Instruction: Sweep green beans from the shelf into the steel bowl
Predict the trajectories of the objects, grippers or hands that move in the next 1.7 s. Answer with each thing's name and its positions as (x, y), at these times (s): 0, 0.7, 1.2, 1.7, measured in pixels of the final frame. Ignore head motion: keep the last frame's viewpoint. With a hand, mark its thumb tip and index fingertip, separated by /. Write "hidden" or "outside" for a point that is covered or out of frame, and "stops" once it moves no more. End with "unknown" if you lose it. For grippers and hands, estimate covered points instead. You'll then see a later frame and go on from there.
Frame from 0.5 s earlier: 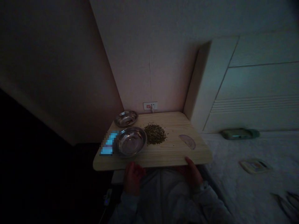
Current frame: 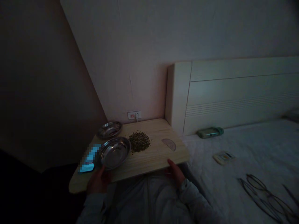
large steel bowl: (114, 153) (106, 219) outside hidden
left hand: (105, 169)/(103, 170) (88, 199)/(89, 195) (93, 211)/(96, 206) unknown
right hand: (168, 160)/(165, 164) (173, 146)/(173, 142) (170, 147)/(172, 140) (168, 147)/(167, 140)

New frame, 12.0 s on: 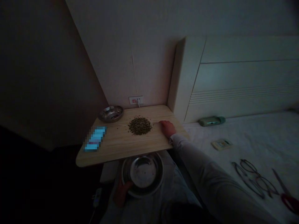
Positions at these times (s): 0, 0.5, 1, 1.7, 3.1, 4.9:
large steel bowl: (143, 174) (143, 174) (143, 174) (150, 172) (150, 171) hidden
clear plastic protractor: (158, 123) (157, 127) (157, 130) (154, 136) (147, 154) (144, 137)
right hand: (163, 126)/(159, 123) (163, 130)/(159, 127) (163, 133)/(158, 130) (160, 141)/(155, 137) (153, 157)/(146, 156) (148, 141)/(144, 139)

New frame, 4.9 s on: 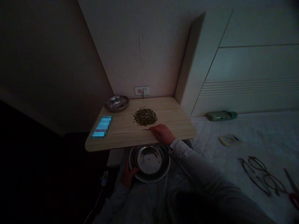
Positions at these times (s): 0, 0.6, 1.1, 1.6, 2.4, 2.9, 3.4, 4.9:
clear plastic protractor: (149, 128) (147, 133) (148, 131) (152, 132) (152, 137) (149, 130) (161, 122) (161, 122)
right hand: (153, 131)/(149, 129) (153, 132)/(149, 131) (154, 131)/(151, 127) (158, 132)/(155, 128) (157, 136)/(153, 134) (155, 130)/(152, 127) (165, 122)/(163, 119) (165, 122)/(164, 120)

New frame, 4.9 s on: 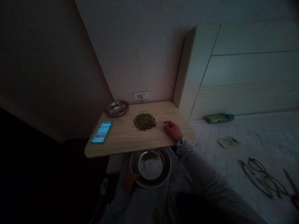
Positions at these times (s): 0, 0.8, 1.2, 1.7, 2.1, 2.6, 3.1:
large steel bowl: (150, 167) (151, 167) (151, 168) (144, 168) (144, 165) (145, 163) (148, 171)
left hand: (139, 172)/(134, 158) (139, 172)/(134, 159) (138, 172)/(133, 160) (132, 174)/(132, 162) (134, 172)/(133, 160) (135, 170)/(133, 158) (138, 178)/(134, 164)

